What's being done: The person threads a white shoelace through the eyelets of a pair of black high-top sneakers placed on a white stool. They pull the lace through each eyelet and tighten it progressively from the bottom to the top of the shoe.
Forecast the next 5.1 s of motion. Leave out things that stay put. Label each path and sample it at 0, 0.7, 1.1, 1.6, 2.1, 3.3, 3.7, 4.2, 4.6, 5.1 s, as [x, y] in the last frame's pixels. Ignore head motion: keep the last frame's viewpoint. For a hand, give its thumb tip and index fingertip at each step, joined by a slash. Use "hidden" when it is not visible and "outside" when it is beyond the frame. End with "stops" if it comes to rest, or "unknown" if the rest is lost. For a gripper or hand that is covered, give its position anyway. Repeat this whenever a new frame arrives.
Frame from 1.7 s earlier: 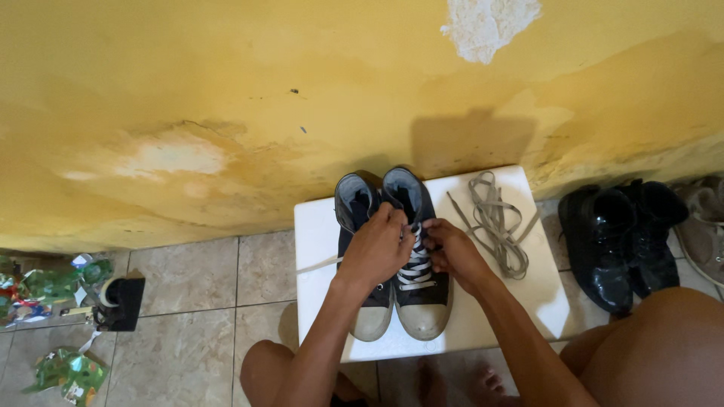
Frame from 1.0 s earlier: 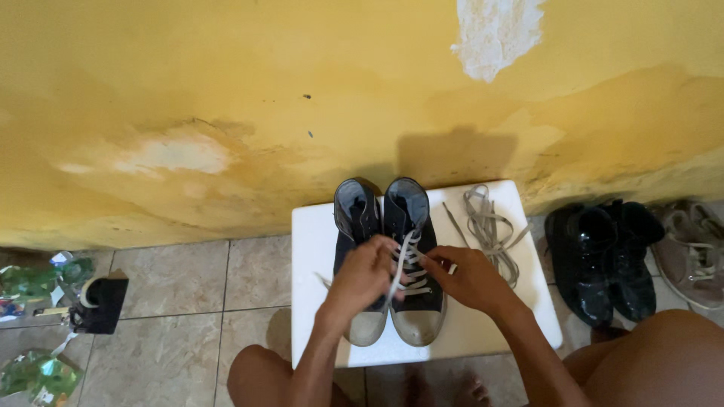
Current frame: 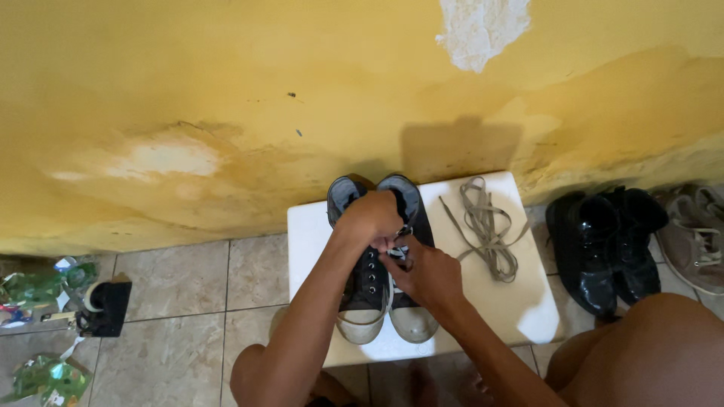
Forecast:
white shoelace: [398, 254] [412, 254] [411, 253] [408, 251] [404, 244] [394, 267] [390, 269] [395, 264] [401, 265] [403, 252]
left hand: [392, 224]/[390, 238] [405, 224]/[403, 220] [406, 228]/[401, 218] [408, 215]/[398, 203] [307, 197]/[308, 181] [288, 292]/[297, 287] [329, 251]/[313, 224] [372, 236]/[376, 231] [379, 230]/[383, 231] [383, 237]/[385, 235]
right hand: [386, 260]/[401, 250] [529, 224]/[532, 250] [499, 236]/[513, 255] [508, 239]/[523, 258] [501, 229]/[512, 226] [425, 315]/[423, 315] [412, 229]/[411, 217] [404, 228]/[400, 216] [403, 229]/[403, 218] [464, 198]/[465, 192]

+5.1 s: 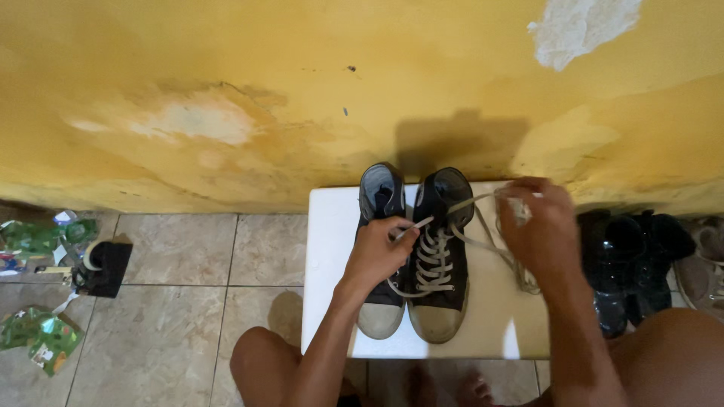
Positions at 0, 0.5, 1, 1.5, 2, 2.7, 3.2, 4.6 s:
white shoelace: [433, 251] [440, 249] [439, 246] [444, 249] [456, 243] [445, 242] [431, 260] [441, 274]
left hand: [415, 234]/[415, 231] [441, 231]/[419, 203] [431, 222]/[413, 206] [435, 219]/[422, 200] [463, 248]/[461, 244] [444, 252]/[452, 255] [420, 231]/[428, 234] [451, 228]/[449, 228]
right hand: [505, 204]/[505, 197] [489, 223]/[484, 204] [490, 205]/[490, 198] [547, 220]/[549, 209] [498, 256]/[495, 251] [438, 290]/[438, 278] [452, 252]/[447, 243] [467, 231]/[460, 223]

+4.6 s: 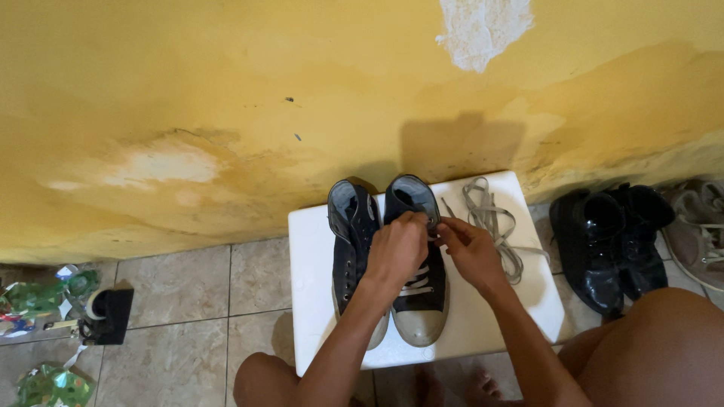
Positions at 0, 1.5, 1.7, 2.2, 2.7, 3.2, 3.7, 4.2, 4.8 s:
white shoelace: [420, 274] [415, 251] [413, 251] [417, 232] [411, 246] [415, 256] [409, 259] [408, 258] [407, 245]
left hand: [421, 228]/[421, 227] [399, 216]/[402, 202] [394, 216]/[400, 203] [424, 253]/[424, 250] [438, 281]/[433, 281] [403, 228]/[382, 216] [389, 226]/[383, 214] [379, 230]/[379, 227] [244, 301]/[242, 302]
right hand: [440, 228]/[435, 221] [464, 225]/[465, 218] [505, 217]/[510, 213] [478, 253]/[475, 251] [539, 198]/[520, 207] [475, 211]/[465, 201] [404, 222]/[407, 215] [404, 227]/[404, 210] [451, 204]/[447, 194]

